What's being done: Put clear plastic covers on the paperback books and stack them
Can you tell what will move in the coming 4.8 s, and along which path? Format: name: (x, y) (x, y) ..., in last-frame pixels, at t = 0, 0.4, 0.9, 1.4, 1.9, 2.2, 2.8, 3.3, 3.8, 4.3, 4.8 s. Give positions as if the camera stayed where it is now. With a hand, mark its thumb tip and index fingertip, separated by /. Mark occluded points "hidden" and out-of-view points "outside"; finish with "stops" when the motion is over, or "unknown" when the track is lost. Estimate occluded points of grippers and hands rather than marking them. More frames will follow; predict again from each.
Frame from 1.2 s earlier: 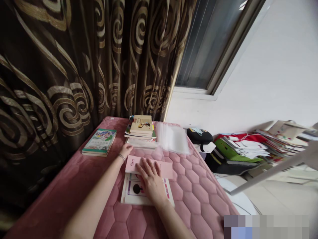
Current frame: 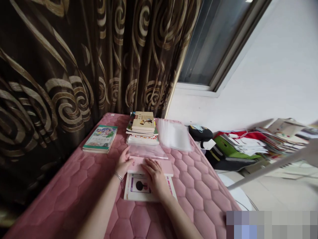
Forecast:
left hand: (136, 159)/(131, 145) (135, 158)/(131, 145) (136, 158)/(131, 145) (135, 156)/(130, 145) (136, 156)/(129, 146) (135, 156)/(130, 146) (135, 156)/(130, 146) (135, 155)/(130, 146) (136, 157)/(131, 150) stops

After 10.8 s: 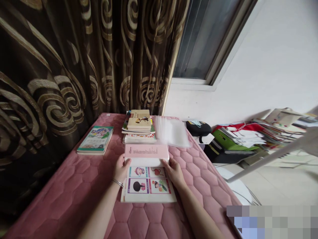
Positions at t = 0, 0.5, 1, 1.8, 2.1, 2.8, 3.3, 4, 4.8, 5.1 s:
left hand: (133, 159)/(130, 155) (132, 159)/(130, 154) (132, 158)/(130, 154) (132, 158)/(131, 155) (132, 158)/(130, 155) (132, 158)/(130, 157) (132, 158)/(131, 160) (131, 158)/(131, 160) (131, 157)/(129, 162) (128, 156)/(127, 156)

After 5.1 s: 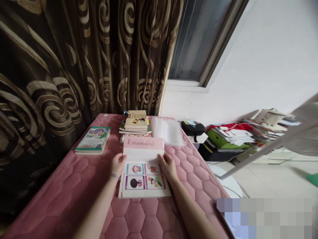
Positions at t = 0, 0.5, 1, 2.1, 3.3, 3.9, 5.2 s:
pink and white illustrated paperback: (144, 168) (144, 168) (143, 176) (143, 187) stops
clear plastic book cover: (144, 140) (142, 140) (141, 147) (141, 154) stops
left hand: (126, 155)/(125, 156) (153, 207)/(152, 186) (150, 206)/(154, 192) (138, 177)/(136, 165) (134, 163)/(135, 153) (133, 158)/(132, 148) (144, 159)/(143, 149)
right hand: (160, 155)/(159, 158) (158, 152)/(159, 157) (157, 156)/(159, 163) (147, 168)/(146, 159) (133, 159)/(136, 151) (145, 158)/(150, 151) (148, 159)/(151, 152)

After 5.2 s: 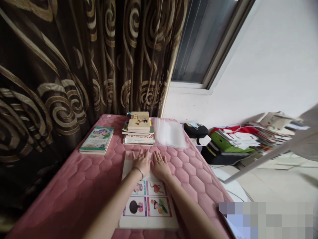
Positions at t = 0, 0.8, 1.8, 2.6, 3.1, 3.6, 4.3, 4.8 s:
left hand: (146, 160)/(145, 150) (138, 160)/(138, 152) (128, 171)/(127, 165) (127, 173)/(126, 169) stops
right hand: (151, 160)/(153, 153) (146, 160)/(149, 153) (124, 157)/(131, 149) (125, 152)/(131, 150) (124, 163)/(130, 153) (125, 156)/(131, 150) (126, 153)/(130, 148) (154, 173)/(152, 163)

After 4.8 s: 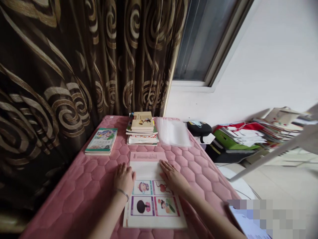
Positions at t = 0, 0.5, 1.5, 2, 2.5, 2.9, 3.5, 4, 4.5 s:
left hand: (133, 172)/(131, 169) (168, 175)/(164, 165) (169, 176)/(167, 167) (169, 176)/(167, 167) (169, 176)/(167, 168) (169, 176)/(167, 168) (167, 175)/(162, 165) (146, 162)/(143, 152) (142, 163)/(134, 153)
right hand: (160, 173)/(157, 163) (167, 166)/(165, 165) (166, 162)/(171, 159) (165, 157)/(169, 156) (163, 151)/(168, 152) (166, 162)/(170, 162) (163, 155)/(163, 151) (159, 158)/(158, 152) (157, 159)/(158, 152)

